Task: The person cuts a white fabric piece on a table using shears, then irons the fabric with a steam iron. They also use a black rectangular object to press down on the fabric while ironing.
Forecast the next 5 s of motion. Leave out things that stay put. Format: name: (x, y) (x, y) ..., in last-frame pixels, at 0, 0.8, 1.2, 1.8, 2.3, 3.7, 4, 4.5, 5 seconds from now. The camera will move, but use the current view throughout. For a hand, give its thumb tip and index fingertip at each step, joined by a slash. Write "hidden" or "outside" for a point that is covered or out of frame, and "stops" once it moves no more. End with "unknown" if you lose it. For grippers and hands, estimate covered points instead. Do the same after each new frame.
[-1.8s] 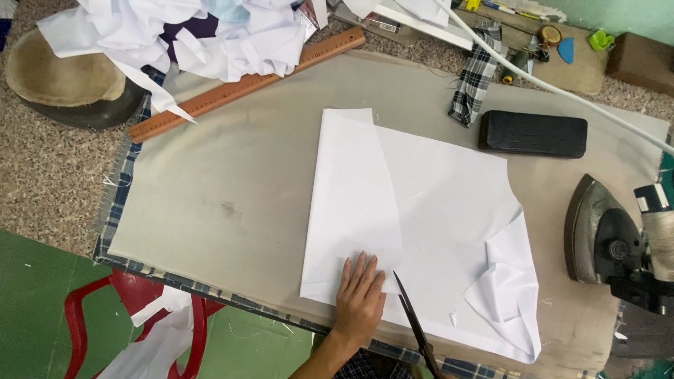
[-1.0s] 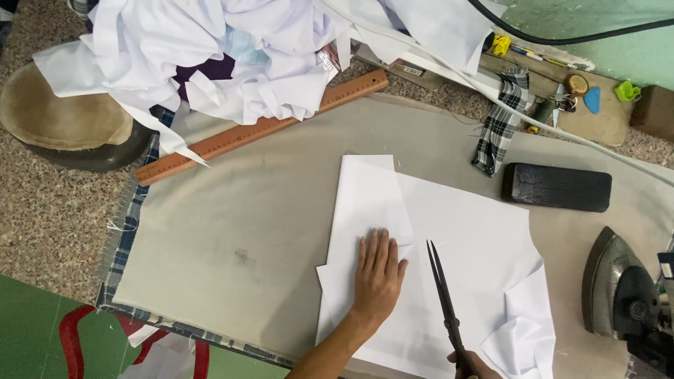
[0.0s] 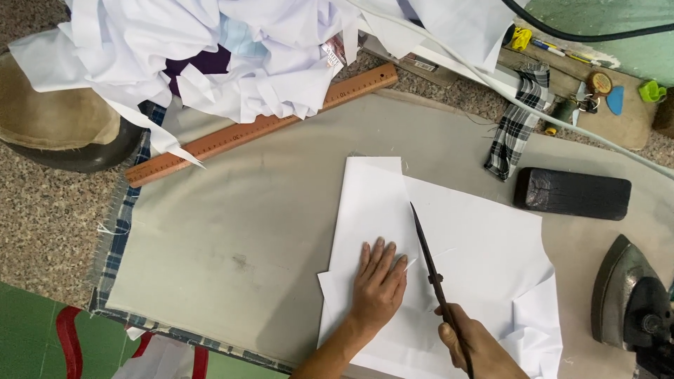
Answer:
large dark metal shears: (436, 281) (432, 279) (431, 269) (427, 262) (424, 258) (415, 243) (412, 243) (411, 240) (448, 143)
folded white fabric piece: (442, 265) (443, 264) (444, 265) (444, 265) (444, 264) (445, 264) (447, 265) (447, 265) (444, 283)
left hand: (405, 265)/(405, 258) (405, 266)/(405, 257) (404, 267)/(406, 257) (402, 267)/(404, 259) (402, 269)/(404, 260) (391, 268)/(395, 261) (389, 268)/(394, 261) (390, 269)/(394, 261) (398, 272)/(396, 261)
right hand: (440, 323)/(430, 319) (433, 320)/(427, 320) (433, 308)/(428, 310) (431, 302)/(425, 304) (421, 298)/(423, 305) (412, 278)/(412, 289) (405, 277)/(409, 292) (404, 273)/(401, 286) (447, 189)/(464, 155)

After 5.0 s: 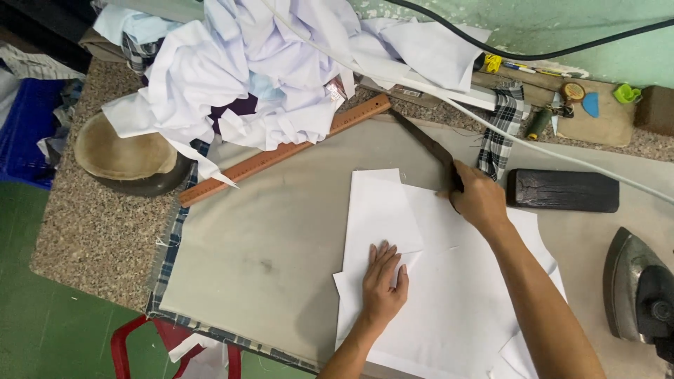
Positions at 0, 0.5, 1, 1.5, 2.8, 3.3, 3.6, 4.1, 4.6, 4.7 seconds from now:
folded white fabric piece: (444, 274) (463, 291) (464, 296) (457, 288) (397, 301) (322, 301) (316, 296) (251, 319) (288, 278) (287, 275)
left hand: (402, 266)/(400, 257) (411, 270)/(408, 262) (345, 312)/(340, 304) (318, 282)/(317, 284) (242, 374)/(245, 364) outside outside (99, 310)/(104, 296) (308, 291)/(280, 280) (316, 291)/(286, 280)
right hand: (443, 193)/(456, 163) (511, 206)/(530, 179) outside/(504, 366) outside outside/(440, 357) (410, 377)/(406, 361) (426, 363)/(419, 351) (346, 377)/(331, 358) (467, 188)/(456, 157) (466, 189)/(458, 155)

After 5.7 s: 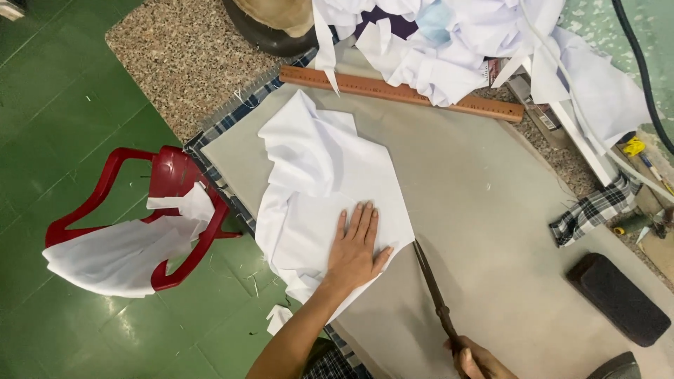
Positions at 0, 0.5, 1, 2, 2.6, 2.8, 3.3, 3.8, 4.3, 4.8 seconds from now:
large dark metal shears: (469, 246) (427, 286) (426, 283) (412, 260) (447, 254) (485, 269) (512, 236) (479, 238) stops
folded white fabric piece: (335, 205) (334, 205) (335, 204) (336, 201) (339, 199) (340, 204) (339, 209) (325, 206) (86, 232) (51, 299)
left hand: (391, 247)/(376, 210) (390, 247)/(376, 210) (391, 247)/(376, 210) (390, 247)/(376, 210) (390, 246)/(375, 209) (388, 247)/(375, 210) (306, 200)/(319, 181) (178, 140)/(184, 127) outside outside

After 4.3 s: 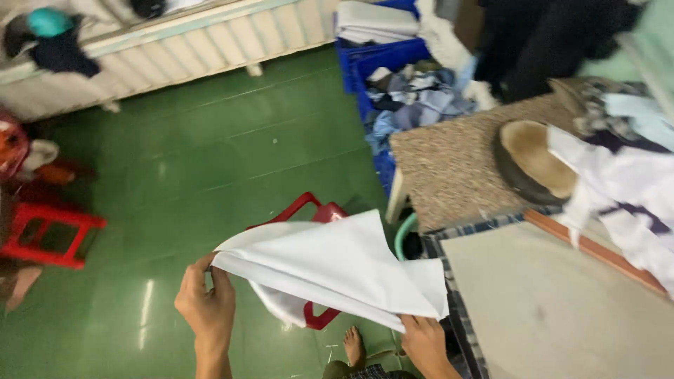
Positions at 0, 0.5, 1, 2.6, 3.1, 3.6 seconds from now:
folded white fabric piece: (332, 265) (281, 304) (276, 330) (264, 287) (286, 281) (286, 281)
left hand: (214, 268)/(216, 260) outside outside (167, 333)/(163, 337) unknown
right hand: (406, 327)/(404, 313) (393, 246)/(375, 232) (377, 247)/(365, 242) (288, 232)/(286, 216) (344, 260)/(326, 250) (431, 342)/(424, 336)

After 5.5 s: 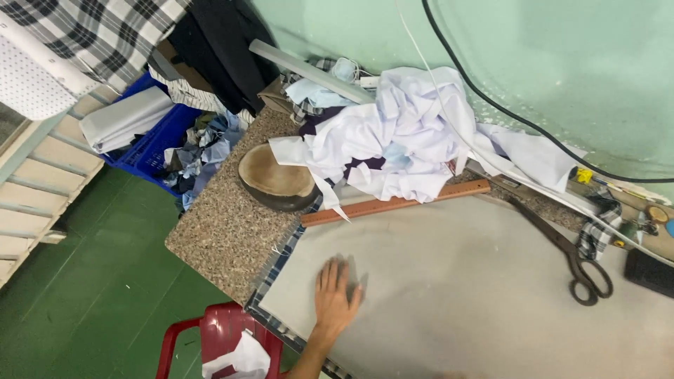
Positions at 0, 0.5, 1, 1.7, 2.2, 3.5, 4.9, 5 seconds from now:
white shirt panel with blue markings: (369, 142) (357, 136) (362, 253) (476, 372) outside (489, 328) (533, 301) (528, 301)
left hand: (357, 284)/(347, 261) (333, 252)/(315, 224) (332, 269)/(321, 234) (418, 267)/(424, 261) (432, 250)/(429, 251) (324, 308)/(329, 306) (324, 255)/(317, 220) (321, 275)/(313, 241)

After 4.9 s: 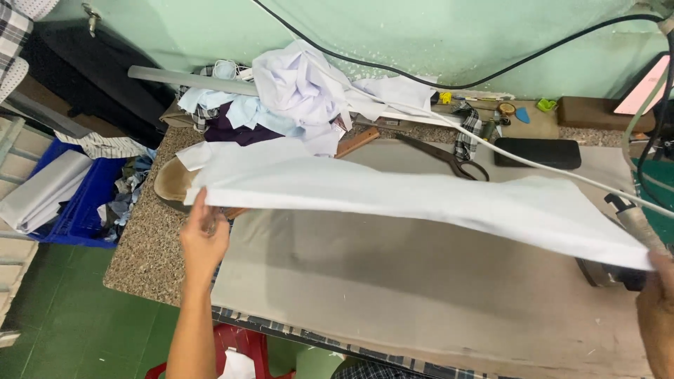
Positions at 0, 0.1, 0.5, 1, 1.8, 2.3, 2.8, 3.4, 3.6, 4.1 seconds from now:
white shirt panel with blue markings: (411, 198) (411, 201) (396, 235) (383, 269) (397, 268) (396, 262) (350, 250) (382, 269) stops
steam iron: (621, 237) (621, 237) (621, 237) (621, 237) (610, 238) (545, 250) (490, 260) (287, 248) (321, 247) (458, 258)
left hand: (221, 218)/(203, 189) (234, 242)/(216, 214) (242, 272)/(231, 258) (227, 310)/(221, 297) (301, 287)/(278, 270) (419, 306)/(403, 274) (257, 268)/(235, 260) (272, 269)/(252, 254) (298, 257)/(276, 236) (378, 243)/(362, 218)
right hand: (656, 270)/(650, 259) (612, 283)/(609, 271) (536, 314)/(532, 304) (524, 375)/(514, 348) (618, 274)/(661, 244) unknown

